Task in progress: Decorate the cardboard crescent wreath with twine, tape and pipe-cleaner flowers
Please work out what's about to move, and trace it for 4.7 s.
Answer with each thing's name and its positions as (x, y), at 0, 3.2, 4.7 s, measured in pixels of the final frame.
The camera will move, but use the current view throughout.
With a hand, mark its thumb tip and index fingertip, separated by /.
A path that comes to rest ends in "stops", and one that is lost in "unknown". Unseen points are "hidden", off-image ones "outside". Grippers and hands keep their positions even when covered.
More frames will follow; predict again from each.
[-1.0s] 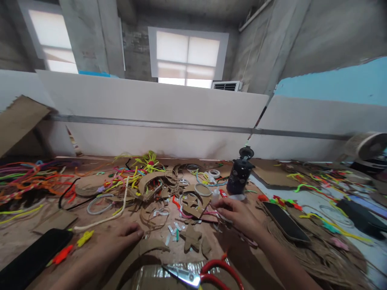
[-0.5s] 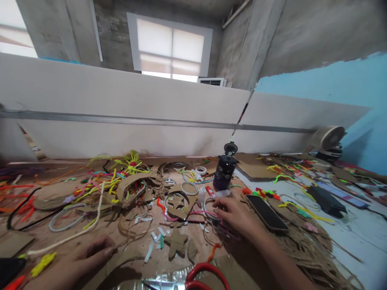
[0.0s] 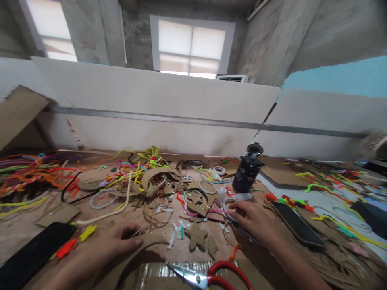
cardboard crescent: (138, 248) (149, 243) (149, 256)
thin white tape roll: (207, 187) (199, 192) (164, 231)
left hand: (145, 238)/(146, 237) (147, 235)/(145, 242) (147, 239)/(152, 244)
right hand: (234, 212)/(229, 210) (205, 194)/(202, 195) (165, 235)/(156, 233)

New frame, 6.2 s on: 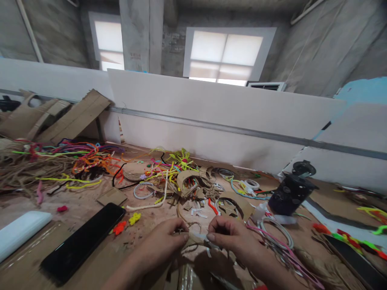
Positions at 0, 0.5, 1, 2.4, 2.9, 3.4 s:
cardboard crescent: (180, 248) (180, 250) (181, 249) (179, 249) (190, 215) (209, 204)
left hand: (185, 238)/(189, 237) (186, 240)/(189, 239) (187, 239)/(190, 239) (184, 237)/(186, 237) (193, 211)/(194, 216) (209, 204)/(208, 210)
right hand: (207, 237)/(211, 239) (205, 241)/(208, 243) (204, 241)/(207, 244) (204, 241)/(206, 245) (209, 215)/(212, 216) (229, 204)/(229, 207)

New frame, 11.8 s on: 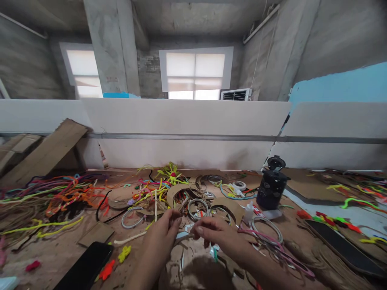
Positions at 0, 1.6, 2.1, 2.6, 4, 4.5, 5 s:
cardboard crescent: (175, 243) (178, 239) (179, 238) (179, 237) hidden (191, 230) (188, 231)
right hand: (195, 229)/(193, 234) (198, 229)/(197, 231) (186, 256)/(177, 246) (202, 219)/(199, 216) (242, 187)/(237, 185) (270, 175)/(266, 181) (245, 217)/(241, 217)

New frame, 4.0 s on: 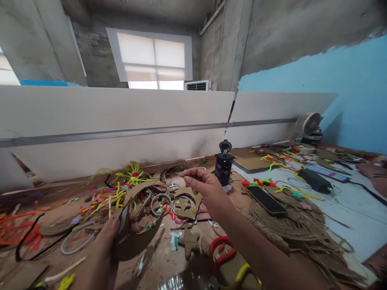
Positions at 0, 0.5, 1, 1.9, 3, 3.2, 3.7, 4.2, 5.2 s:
cardboard crescent: hidden (136, 237) (134, 239) (132, 242) (140, 246) (137, 245) (151, 227) (163, 212) (108, 276)
cardboard star: (189, 241) (189, 241) (189, 241) (188, 225) (150, 219) (144, 220) (130, 222) (115, 224) hidden
right hand: (184, 178)/(182, 177) (203, 162)/(202, 169) (188, 207)/(185, 207) (191, 221)/(189, 226) (152, 219)/(153, 223) (158, 236)/(154, 229) (165, 232)/(161, 226) (176, 212)/(171, 210) (172, 217)/(165, 215)

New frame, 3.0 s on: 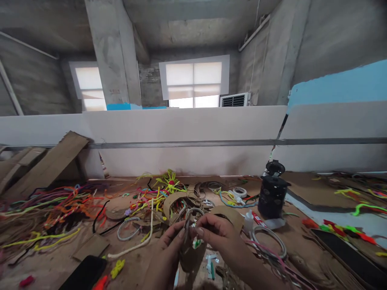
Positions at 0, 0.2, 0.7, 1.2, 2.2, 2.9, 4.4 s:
cardboard crescent: (188, 254) (184, 251) (194, 238) (205, 226) (159, 270) outside (146, 282)
cardboard star: (192, 230) (187, 229) (175, 226) (163, 224) hidden (231, 262) (222, 261)
left hand: (187, 228)/(189, 223) (179, 223)/(180, 218) (177, 222)/(185, 227) (162, 219)/(162, 223) (158, 219)/(159, 211) (173, 243)/(173, 238) (222, 270)/(219, 262)
right hand: (196, 230)/(196, 234) (198, 250)/(194, 241) (205, 248)/(201, 240) (216, 230)/(210, 227) (214, 235)/(206, 230) (246, 266)/(233, 268) (230, 271)/(226, 261)

